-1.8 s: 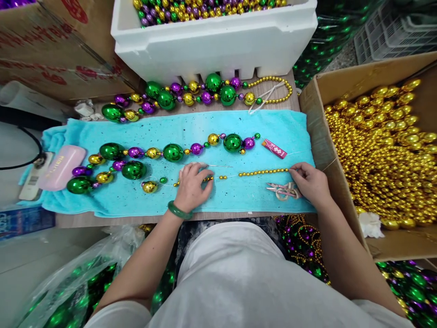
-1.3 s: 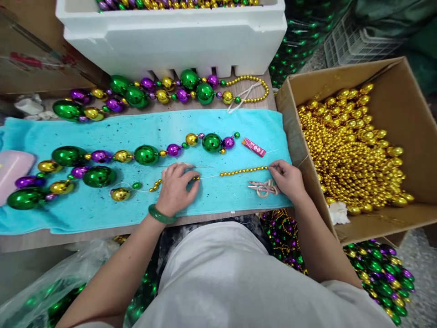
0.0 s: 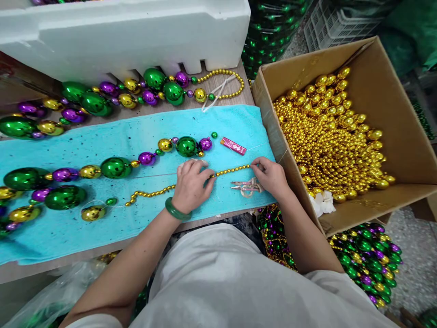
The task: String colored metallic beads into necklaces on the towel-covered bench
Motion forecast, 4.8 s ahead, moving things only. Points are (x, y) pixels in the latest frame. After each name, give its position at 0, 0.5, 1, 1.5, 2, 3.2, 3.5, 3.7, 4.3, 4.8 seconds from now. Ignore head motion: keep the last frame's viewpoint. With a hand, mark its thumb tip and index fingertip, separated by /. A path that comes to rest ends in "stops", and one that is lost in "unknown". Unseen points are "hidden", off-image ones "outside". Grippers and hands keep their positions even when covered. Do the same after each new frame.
strand of small gold beads: (214, 175) (221, 172) (177, 186) (180, 186) (179, 186) (176, 187) (172, 187) (170, 189) (188, 176) (166, 190)
left hand: (213, 178)/(213, 175) (221, 175)/(222, 172) (228, 174)/(230, 171) (237, 171)/(236, 169) (228, 172)/(228, 170) (247, 167)/(245, 166) (244, 167)/(244, 170) (239, 171)/(239, 178) (185, 180)/(189, 181) (253, 170)/(252, 172)
right hand: (252, 165)/(252, 166) (252, 166)/(251, 166) (252, 166)/(251, 167) (252, 166)/(251, 166) (252, 166)/(250, 167) (249, 169)/(246, 163) (244, 172)/(242, 165) (264, 166)/(261, 161) (293, 167)/(287, 164) (253, 193)/(252, 193)

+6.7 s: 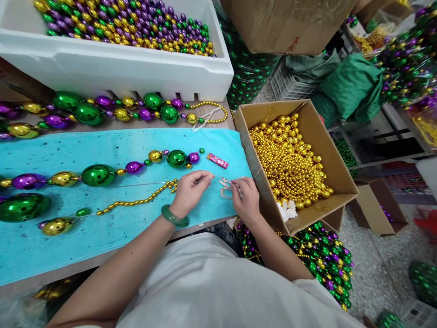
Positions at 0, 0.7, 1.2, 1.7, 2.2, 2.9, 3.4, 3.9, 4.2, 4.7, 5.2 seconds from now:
strand of small gold beads: (146, 200) (149, 200) (139, 204) (128, 206) (138, 203) (132, 205) (149, 197) (146, 199) (147, 198) (151, 194) (154, 192)
left hand: (213, 177)/(214, 178) (213, 185)/(213, 185) (196, 181)/(196, 179) (175, 176)/(176, 174) (191, 180)/(192, 179) (186, 211)/(194, 208) (98, 217)/(111, 204) (106, 221)/(110, 207) (101, 219)/(108, 209) (110, 213)/(116, 206) (120, 208)/(126, 203)
right hand: (232, 185)/(229, 182) (268, 177)/(259, 169) (228, 179)/(224, 178) (199, 174)/(197, 176) (221, 175)/(217, 176) (206, 201)/(209, 201) (232, 182)/(234, 180) (235, 183)/(239, 178) (229, 182)/(234, 178) stops

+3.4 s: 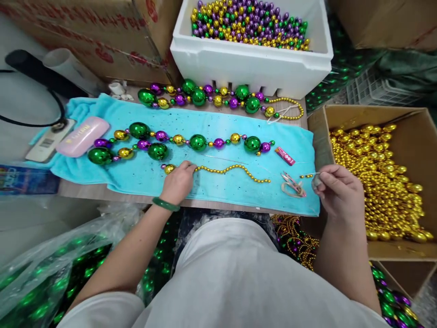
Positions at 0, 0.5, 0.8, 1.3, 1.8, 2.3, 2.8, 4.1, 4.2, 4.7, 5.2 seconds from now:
strand of small gold beads: (232, 168) (229, 168) (229, 168) (232, 166) (234, 166) (236, 166) (235, 166) (239, 165) (239, 166) (240, 167) (245, 171)
left hand: (190, 172)/(196, 167) (193, 177)/(195, 168) (192, 174)/(195, 169) (197, 173)/(199, 169) (204, 171)/(205, 169) (210, 173)/(211, 171) (218, 174)/(219, 171) (229, 169)/(229, 167) (228, 169)/(229, 167) (235, 169)/(237, 166) (242, 173)/(245, 171)
right hand: (321, 173)/(322, 173) (321, 176)/(324, 173) (313, 174)/(316, 172) (309, 172)/(312, 172) (309, 173)/(311, 173) (309, 173)/(311, 173) (309, 173)/(311, 174) (313, 173)/(314, 175) (314, 173)/(314, 175) (316, 173)/(317, 175) (317, 172)/(317, 174)

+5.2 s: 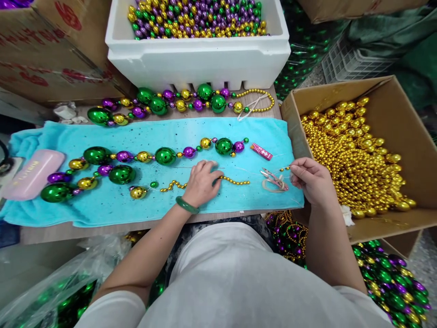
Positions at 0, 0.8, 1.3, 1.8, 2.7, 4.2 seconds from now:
strand of small gold beads: (220, 178) (191, 183) (193, 182) (206, 179) (173, 188) (172, 188)
left hand: (219, 179)/(223, 175) (224, 182)/(226, 180) (223, 182)/(226, 180) (259, 191)/(265, 184) (224, 180)/(225, 184) (223, 182)/(223, 184)
right hand: (290, 167)/(292, 168) (294, 167)/(295, 170) (295, 168)/(296, 170) (260, 182)/(257, 185) (260, 125)/(260, 130) (256, 139)/(257, 141)

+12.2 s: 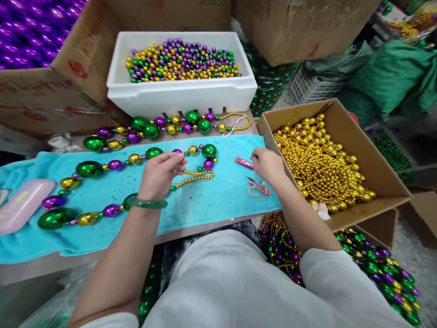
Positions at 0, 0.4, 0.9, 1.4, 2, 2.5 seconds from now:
small scissors with pale handles: (257, 188) (254, 185) (256, 188) (235, 173) (220, 151) (223, 161)
left hand: (183, 155)/(182, 156) (187, 158)/(185, 157) (180, 154)/(179, 155) (176, 155)/(175, 157) (193, 160)/(193, 161) (186, 151)/(185, 154)
right hand: (254, 156)/(253, 158) (253, 188)/(257, 185) (257, 189)/(257, 191) (226, 174)/(226, 168) (209, 149)/(215, 152) (220, 153)/(215, 157)

